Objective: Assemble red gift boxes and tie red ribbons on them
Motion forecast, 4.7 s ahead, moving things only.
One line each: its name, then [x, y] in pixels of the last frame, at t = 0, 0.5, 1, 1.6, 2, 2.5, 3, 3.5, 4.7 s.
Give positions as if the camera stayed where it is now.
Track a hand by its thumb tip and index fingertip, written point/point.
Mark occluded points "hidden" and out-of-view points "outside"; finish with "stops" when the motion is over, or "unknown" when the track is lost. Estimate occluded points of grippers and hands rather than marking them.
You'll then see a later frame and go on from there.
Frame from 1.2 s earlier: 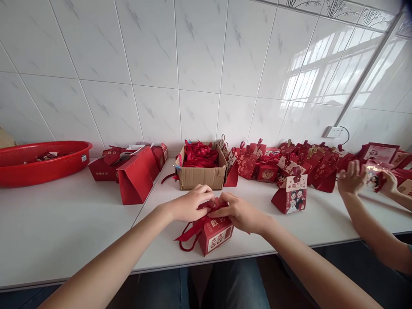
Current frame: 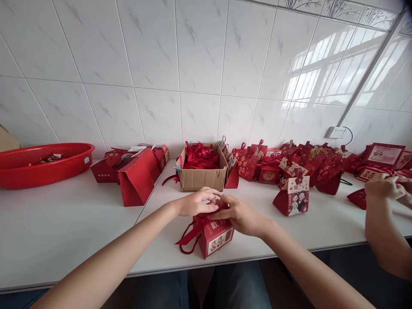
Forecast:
red satin ribbon bow: [209, 216] [207, 217] [209, 211] [209, 207] [211, 208] [212, 208] [217, 209] [215, 209] [209, 211]
left hand: [217, 207]/[211, 214] [217, 209]/[211, 214] [217, 204]/[212, 207] [220, 211]/[212, 210] [220, 201]/[208, 208] [221, 204]/[211, 210] [221, 211]/[213, 211] [220, 204]/[209, 209] [217, 192]/[218, 207]
right hand: [225, 214]/[207, 222] [225, 215]/[208, 222] [224, 214]/[209, 221] [224, 202]/[226, 202] [225, 202]/[226, 202] [225, 202]/[228, 201] [229, 200]/[234, 201] [229, 200]/[231, 198] [214, 210]/[215, 211]

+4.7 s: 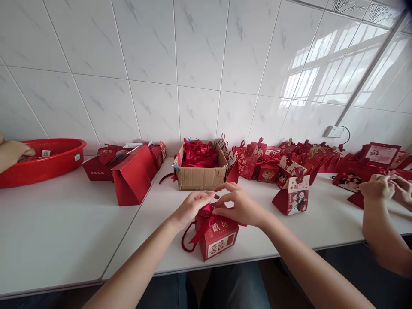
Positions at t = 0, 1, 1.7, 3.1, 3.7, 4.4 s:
left hand: [218, 193]/[218, 208] [215, 196]/[211, 209] [215, 199]/[204, 216] [208, 195]/[205, 203] [203, 218]/[190, 235] [208, 231]/[192, 250]
right hand: [214, 212]/[215, 212] [213, 219]/[220, 222] [235, 204]/[230, 201] [239, 204]/[243, 211] [202, 207]/[209, 210] [206, 207]/[209, 211]

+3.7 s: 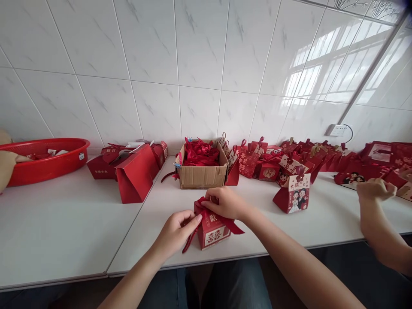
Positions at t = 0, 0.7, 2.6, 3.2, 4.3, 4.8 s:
red gift box with gold characters: [212, 226] [213, 226] [262, 179] stops
red satin ribbon bow: [207, 211] [209, 210] [264, 171] stops
plain red triangular gift box: [136, 174] [136, 174] [136, 174] [137, 185] [199, 198] [191, 214]
left hand: [204, 214]/[191, 230] [208, 226]/[193, 244] [138, 204]/[119, 200] [130, 174]/[105, 165] [194, 181]/[195, 185] [190, 180]/[195, 174]
right hand: [203, 204]/[209, 206] [207, 203]/[209, 207] [256, 220]/[256, 212] [255, 220]/[257, 209] [212, 186]/[211, 185] [217, 175]/[212, 174]

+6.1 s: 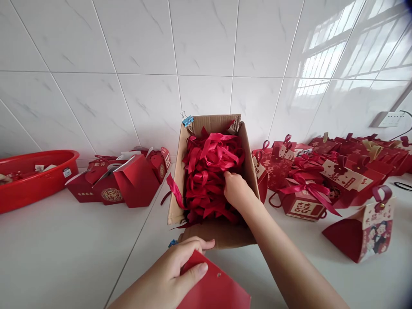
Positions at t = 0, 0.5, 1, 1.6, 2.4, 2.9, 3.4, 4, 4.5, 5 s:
plain red triangular gift box: [214, 288] [214, 283] [210, 284] [211, 291] [209, 307] outside outside [200, 306] [205, 246] [205, 230]
cardboard box of red ribbons: [214, 180] [213, 181] [214, 180] [211, 182] [208, 186] [202, 188] [171, 199] [166, 200] [191, 154] [191, 154]
red strap with gold stud: hidden hidden hidden hidden hidden hidden hidden [201, 185] [258, 176] [301, 171]
left hand: [203, 262]/[208, 243] [201, 253]/[208, 237] [201, 249]/[208, 235] [204, 251]/[208, 235] [205, 262]/[212, 241] [208, 264]/[217, 247] [205, 272]/[216, 246] [202, 259]/[212, 236] [196, 196]/[199, 191] [194, 162]/[187, 170]
right hand: [230, 185]/[223, 182] [233, 174]/[227, 173] [251, 151]/[248, 157] [218, 175]/[213, 170] [223, 181]/[220, 164] [195, 218]/[191, 222] unknown

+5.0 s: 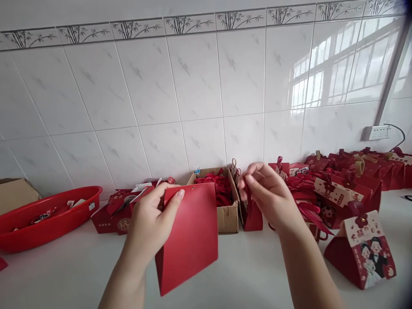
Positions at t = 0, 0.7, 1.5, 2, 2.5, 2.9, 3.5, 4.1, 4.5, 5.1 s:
plain red triangular gift box: [189, 236] [177, 224] [180, 224] [190, 220] [202, 254] [185, 248] stops
red strap with gold stud: [248, 196] [211, 208] [204, 219] [218, 207] [230, 203] [234, 246] [175, 257] [166, 258] [190, 253] [200, 241]
left hand: [186, 194]/[184, 199] [189, 206]/[197, 203] [190, 209]/[199, 204] [199, 211]/[206, 205] [218, 217]/[214, 225] [196, 206]/[200, 195] [199, 213]/[202, 216] [203, 213]/[204, 218] [202, 211]/[206, 217] [200, 214]/[201, 199]
right hand: [246, 178]/[247, 179] [216, 202]/[204, 207] [214, 205]/[210, 207] [220, 199]/[219, 194] [237, 192]/[240, 188] [220, 206]/[220, 202] [207, 218]/[210, 214] [209, 222]/[206, 222] [212, 217]/[204, 216] [222, 213]/[217, 210]

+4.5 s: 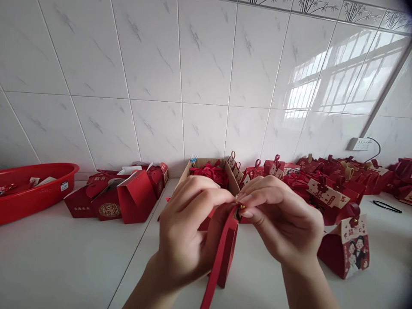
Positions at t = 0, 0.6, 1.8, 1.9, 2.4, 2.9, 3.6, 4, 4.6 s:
plain red triangular gift box: [225, 256] [225, 256] [235, 227] [237, 225] [238, 223] [214, 212] [229, 227] [236, 220] [247, 199]
red strap with gold stud: [220, 253] [227, 238] [246, 162] [245, 165] [246, 164] [275, 194] [225, 193] [223, 205] [206, 192]
left hand: [229, 202]/[238, 210] [214, 205]/[214, 189] [236, 192]/[214, 164] [236, 192]/[217, 172] [227, 184]/[205, 180] [206, 175]/[183, 171] [222, 191]/[198, 185] [229, 200]/[210, 205] [202, 190]/[202, 194]
right hand: [241, 210]/[242, 208] [250, 206]/[251, 202] [271, 164]/[274, 166] [271, 164]/[273, 166] [276, 164]/[278, 165] [294, 176]/[297, 172] [240, 197]/[240, 194] [242, 198]/[253, 182] [248, 195]/[270, 192]

